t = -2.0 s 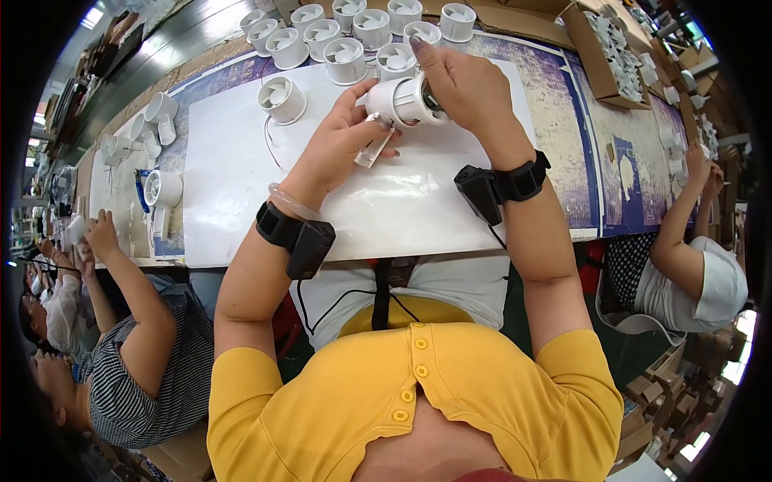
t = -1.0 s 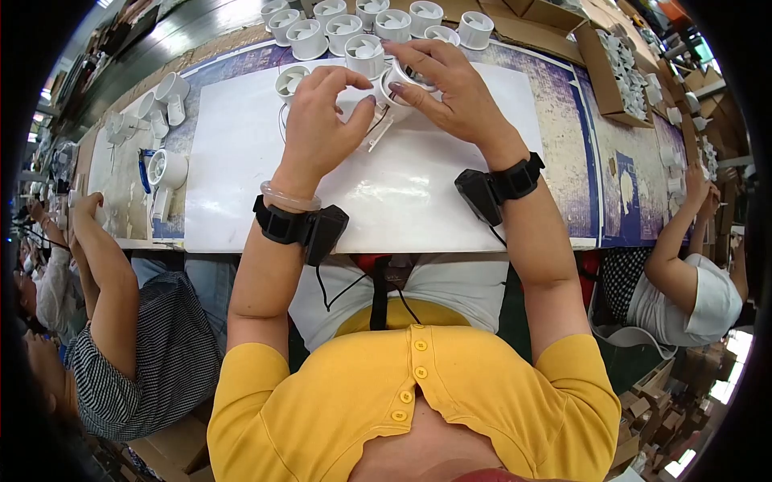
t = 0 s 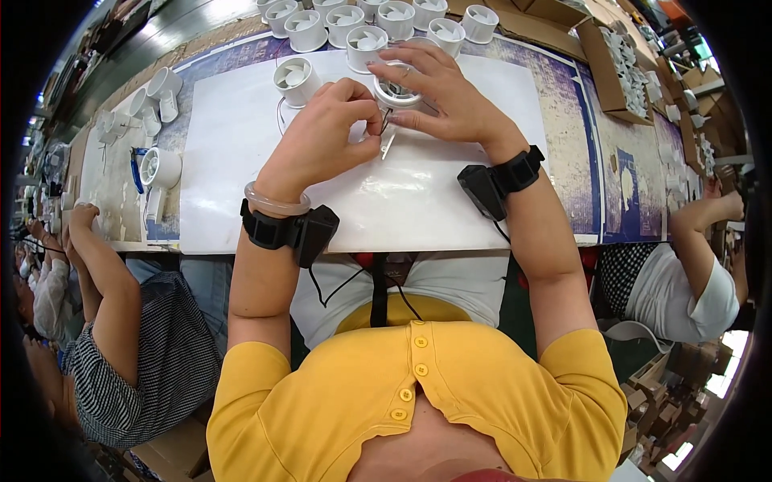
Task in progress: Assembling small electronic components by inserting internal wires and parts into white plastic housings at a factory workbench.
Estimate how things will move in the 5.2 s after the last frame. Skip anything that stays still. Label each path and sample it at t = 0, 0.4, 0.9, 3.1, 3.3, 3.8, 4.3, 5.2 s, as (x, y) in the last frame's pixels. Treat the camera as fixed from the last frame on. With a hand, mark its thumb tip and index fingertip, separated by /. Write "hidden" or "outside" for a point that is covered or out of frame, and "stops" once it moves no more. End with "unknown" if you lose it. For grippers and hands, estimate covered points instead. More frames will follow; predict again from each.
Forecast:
white fan housing with handle and wired insert: (396, 96) (408, 95) (393, 111) (399, 107) (399, 111) (401, 109) (398, 113) (405, 116)
left hand: (373, 134)/(372, 127) (330, 52)/(350, 59) (364, 65)/(402, 72) (410, 144)/(403, 66) (423, 151)/(403, 71) (417, 142)/(399, 74) (416, 138)/(411, 86) (424, 148)/(411, 82)
right hand: (394, 109)/(373, 69) (411, 120)/(389, 66) (407, 75)/(369, 65) (415, 84)/(406, 76) (415, 85)/(405, 80) (419, 70)/(411, 66) (429, 64)/(418, 51) (437, 59)/(419, 53)

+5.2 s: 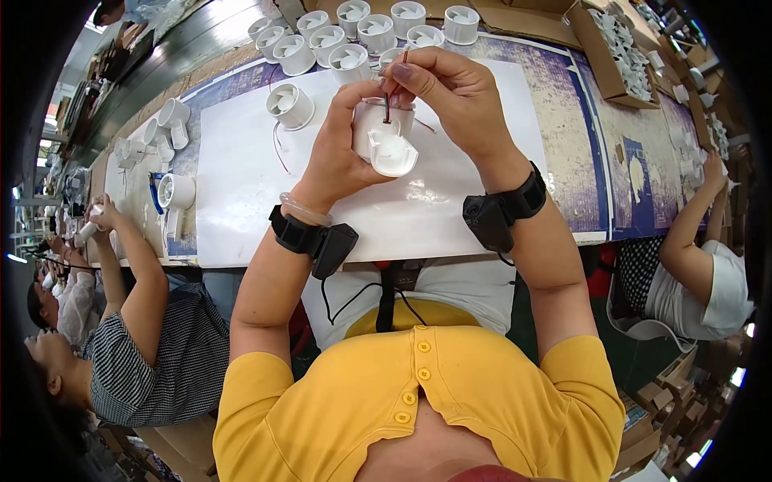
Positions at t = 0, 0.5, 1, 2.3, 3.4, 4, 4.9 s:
white fan housing with handle and wired insert: (382, 131) (382, 130) (384, 130) (386, 131) (399, 137) (394, 134) (364, 117)
left hand: (409, 159)/(386, 97) (406, 159)/(381, 94) (412, 161)/(385, 98) (420, 154)/(377, 93) (420, 171)/(394, 104) (418, 173)/(387, 100) (406, 150)/(357, 78)
right hand: (401, 72)/(384, 69) (403, 68)/(387, 70) (411, 78)/(395, 81) (390, 82)/(375, 79) (414, 55)/(387, 59) (419, 61)/(392, 51) (392, 85)/(382, 84)

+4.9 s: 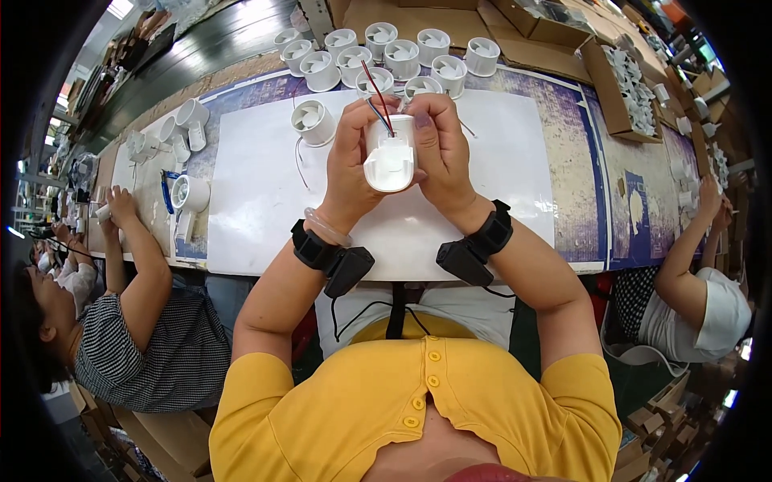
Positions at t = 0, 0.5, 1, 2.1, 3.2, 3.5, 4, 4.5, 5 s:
white fan housing with handle and wired insert: (391, 142) (409, 145) (397, 141) (405, 119) (415, 122) (419, 129) (414, 101) (381, 130) (377, 141)
left hand: (428, 178)/(387, 104) (446, 172)/(393, 102) (404, 140)/(382, 101) (426, 150)/(390, 90) (424, 153)/(397, 99) (426, 156)/(394, 108) (412, 137)/(378, 93) (390, 127)/(372, 87) (395, 135)/(376, 103)
right hand: (419, 115)/(409, 112) (461, 97)/(423, 109) (445, 118)/(410, 109) (498, 78)/(457, 69) (476, 83)/(427, 82) (458, 91)/(416, 94) (407, 97)/(421, 72) (411, 109)/(393, 95) (411, 122)/(393, 107)

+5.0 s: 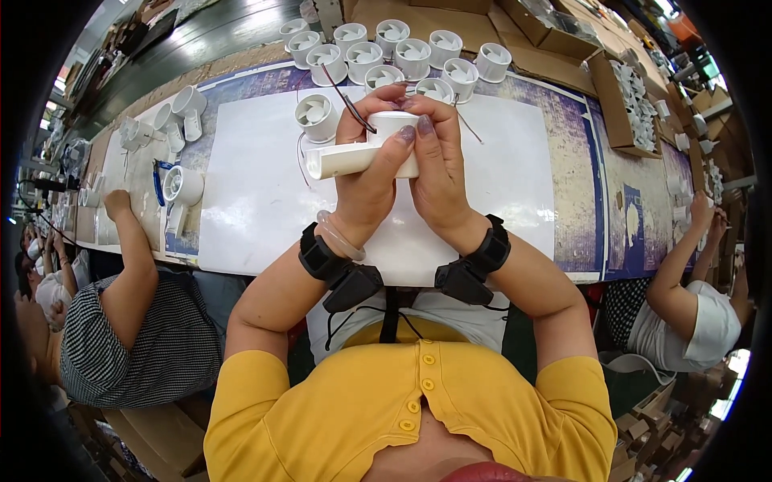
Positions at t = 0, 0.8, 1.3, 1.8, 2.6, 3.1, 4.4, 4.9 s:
white fan housing with handle and wired insert: (388, 143) (421, 132) (421, 135) (431, 134) (431, 140) (445, 136) (446, 124) (447, 130)
left hand: (408, 138)/(389, 104) (445, 162)/(409, 99) (437, 166)/(406, 105) (420, 134)/(418, 101) (408, 126)/(412, 116) (449, 167)/(418, 108) (430, 108)/(439, 83) (422, 109)/(436, 99)
right hand: (425, 125)/(407, 109) (452, 89)/(427, 89) (448, 94)/(421, 89) (455, 95)/(436, 89) (447, 98)/(430, 98) (495, 96)/(458, 97) (507, 98)/(459, 85) (483, 94)/(448, 91)

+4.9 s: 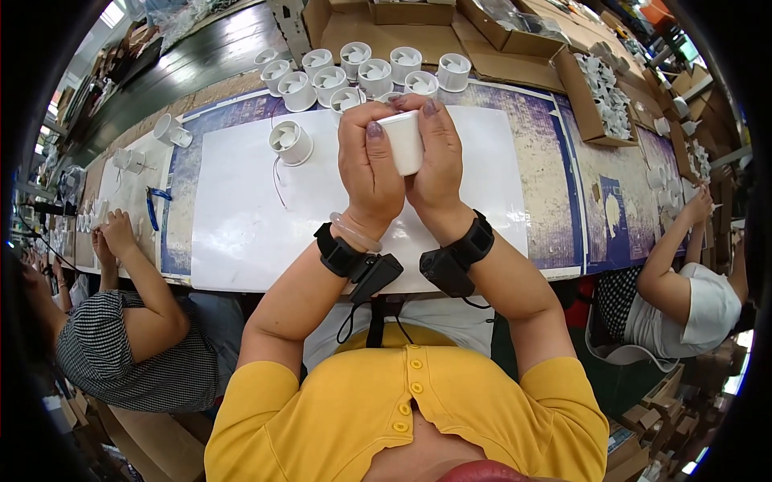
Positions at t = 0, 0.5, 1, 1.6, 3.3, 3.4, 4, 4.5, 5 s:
white fan housing with handle and wired insert: (402, 142) (408, 136) (423, 120) (372, 115) (413, 136) (414, 137) (393, 142) (392, 142) (417, 124)
left hand: (374, 126)/(388, 115) (375, 125)/(388, 111) (422, 135)/(397, 99) (320, 99)/(368, 77) (366, 119)/(384, 104) (367, 119)/(385, 105) (324, 113)/(368, 117) (321, 117)/(367, 121) (427, 144)/(406, 95)
right hand: (433, 104)/(401, 105) (436, 98)/(415, 102) (458, 85)/(421, 91) (444, 115)/(439, 74) (444, 97)/(414, 99) (446, 99)/(416, 101) (442, 104)/(400, 105) (448, 107)/(394, 105) (484, 96)/(434, 80)

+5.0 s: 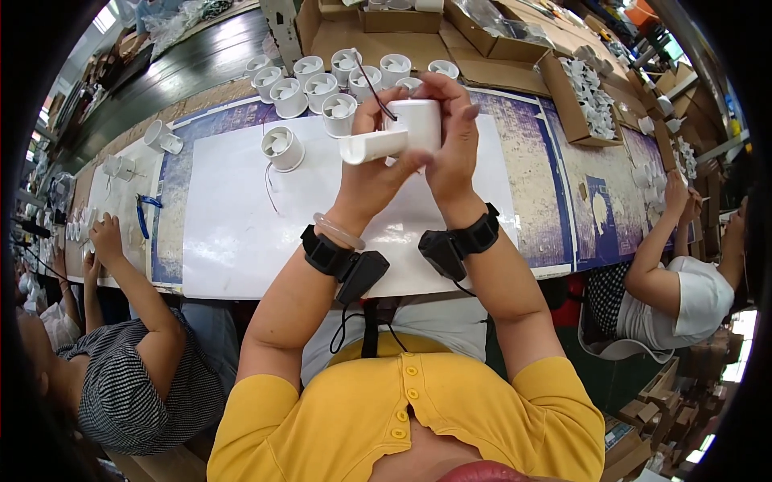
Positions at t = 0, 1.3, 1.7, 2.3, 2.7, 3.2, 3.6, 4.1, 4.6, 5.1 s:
white fan housing with handle and wired insert: (410, 128) (412, 141) (172, 168) (165, 186) stops
white round fan insert with wires: (282, 148) (282, 148) (282, 148) (281, 146) (332, 155) stops
empty white fan housing with handle: (160, 136) (160, 136) (160, 136) (160, 136) (160, 136) (160, 136) (157, 138) (194, 124) (192, 119) (230, 67)
left hand: (421, 146)/(399, 100) (392, 183)/(373, 149) (181, 192)/(171, 187) (281, 153)/(241, 130) (348, 172)/(318, 136) (246, 115)/(217, 108) (212, 115)/(184, 128) (236, 138)/(206, 130) (197, 112)/(174, 125) (249, 81)/(206, 52)
right hand: (475, 99)/(426, 85) (402, 149)/(398, 114) (410, 117)/(400, 96) (432, 94)/(417, 86) (433, 98)/(419, 92) (416, 108)/(406, 102) (408, 120)/(399, 114) (386, 135)/(379, 128) (383, 134)/(376, 127) (386, 140)/(378, 127)

